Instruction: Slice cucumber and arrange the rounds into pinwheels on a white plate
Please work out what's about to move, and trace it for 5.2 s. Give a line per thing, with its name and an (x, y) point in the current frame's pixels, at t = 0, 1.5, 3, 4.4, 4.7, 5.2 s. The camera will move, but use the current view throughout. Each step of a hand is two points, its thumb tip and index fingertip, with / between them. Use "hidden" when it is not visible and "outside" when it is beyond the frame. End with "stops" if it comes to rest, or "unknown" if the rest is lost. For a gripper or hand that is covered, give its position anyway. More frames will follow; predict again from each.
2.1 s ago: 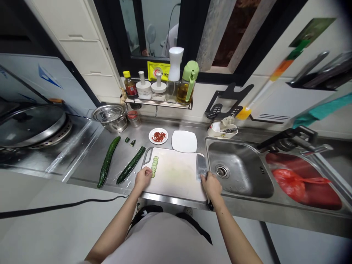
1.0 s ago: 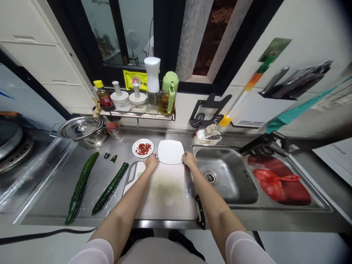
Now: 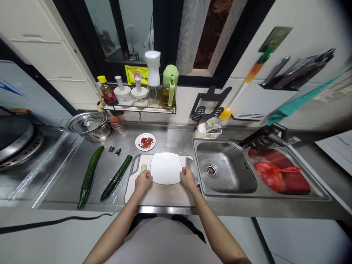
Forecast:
thin cucumber slice: (141, 184) (141, 184) (155, 176) (158, 174) (162, 173) (165, 171)
left hand: (149, 177)/(151, 174) (139, 182)/(136, 181) (149, 175)/(152, 185) (159, 180)/(155, 176) (163, 177)/(159, 173) (166, 172)/(163, 170)
right hand: (182, 172)/(181, 170) (182, 177)/(183, 173) (156, 179)/(154, 181) (159, 179)/(160, 183) (162, 176)/(162, 179) (164, 171)/(167, 176)

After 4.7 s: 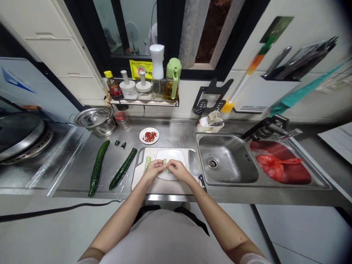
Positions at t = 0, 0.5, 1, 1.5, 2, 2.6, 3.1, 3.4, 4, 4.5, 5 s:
thin cucumber slice: (166, 164) (169, 163) (169, 160) (170, 159) (168, 157) (169, 155) stops
left hand: (169, 165)/(165, 163) (171, 161)/(168, 160) (172, 159)/(168, 158) (172, 158)/(167, 158) (171, 157)/(166, 156) (171, 154)/(167, 153) (171, 153)/(168, 152) (168, 153)/(168, 151) stops
right hand: (167, 165)/(168, 168) (169, 162)/(171, 166) (169, 161)/(171, 163) (171, 166)/(170, 161) (206, 165)/(204, 161) (176, 156)/(175, 154) (172, 154)/(172, 157) (172, 154)/(171, 156) (174, 154)/(173, 155) (173, 154)/(172, 155) (173, 157)/(173, 156)

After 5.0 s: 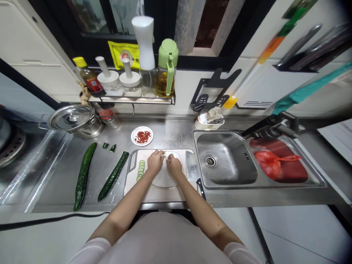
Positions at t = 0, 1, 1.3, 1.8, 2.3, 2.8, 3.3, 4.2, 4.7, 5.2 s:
thin cucumber slice: (139, 177) (139, 177) (139, 177) (139, 177) (139, 177) (142, 178) (151, 168) (161, 164) (159, 164) (160, 167)
left hand: (163, 156)/(165, 153) (152, 160)/(152, 158) (138, 175)/(138, 173) (138, 181)/(134, 179) (139, 181)/(136, 180) (139, 182)/(140, 181) (150, 173)/(148, 171) (159, 170)/(158, 171) (160, 172)/(157, 167) (159, 172)/(156, 166)
right hand: (168, 160)/(169, 159) (177, 160)/(176, 161) (182, 166)/(181, 167) (182, 171)/(181, 173) (181, 173)/(180, 175) (180, 174)/(180, 176) (167, 171)/(167, 169) (163, 173)/(158, 170) (161, 172)/(161, 176) (160, 172)/(160, 175)

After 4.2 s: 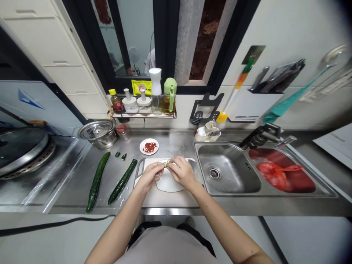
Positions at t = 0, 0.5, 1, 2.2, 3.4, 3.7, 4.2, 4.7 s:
right hand: (169, 167)/(165, 166) (167, 167)/(167, 171) (166, 167)/(166, 170) (167, 165)/(169, 166) (173, 162)/(172, 163) (173, 162)/(171, 162) (173, 162)/(173, 162) (174, 165)/(175, 166)

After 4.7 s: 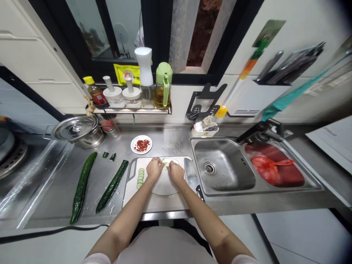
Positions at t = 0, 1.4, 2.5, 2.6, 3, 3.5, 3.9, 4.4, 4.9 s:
thin cucumber slice: (139, 186) (139, 186) (157, 172) (158, 171) (159, 169) (158, 166) (160, 167) (161, 169) (165, 169)
left hand: (163, 163)/(161, 164) (137, 189)/(133, 188) (152, 176)/(150, 175) (150, 173)/(152, 178) (158, 174)/(158, 177) (160, 178)/(157, 176) (161, 177)/(158, 172) (162, 175)/(159, 171) (166, 175)/(162, 170)
right hand: (169, 166)/(170, 165) (182, 175)/(182, 178) (159, 176)/(157, 178) (160, 176)/(158, 177) (161, 178)/(158, 176) (161, 177)/(159, 177) (161, 175)/(161, 178) (163, 174)/(162, 177) (166, 174)/(166, 176)

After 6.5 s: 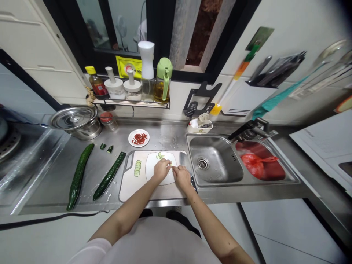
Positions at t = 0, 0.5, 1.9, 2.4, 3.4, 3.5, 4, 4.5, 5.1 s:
thin cucumber slice: (137, 174) (137, 174) (137, 174) (137, 174) (137, 174) (137, 174) (137, 174) (138, 172) (152, 168)
left hand: (170, 165)/(171, 164) (170, 165)/(171, 163) (170, 165)/(171, 164) (170, 165)/(171, 164) (135, 176)/(135, 175) (134, 175)/(132, 175) (137, 174)/(134, 175) (138, 173)/(137, 173) (150, 165)/(147, 167)
right hand: (174, 170)/(173, 169) (173, 170)/(172, 168) (174, 169)/(174, 169) (173, 170)/(174, 170) (182, 170)/(179, 168) (181, 170)/(178, 168) (181, 172)/(179, 169) (177, 171)/(175, 169) (154, 164)/(153, 166)

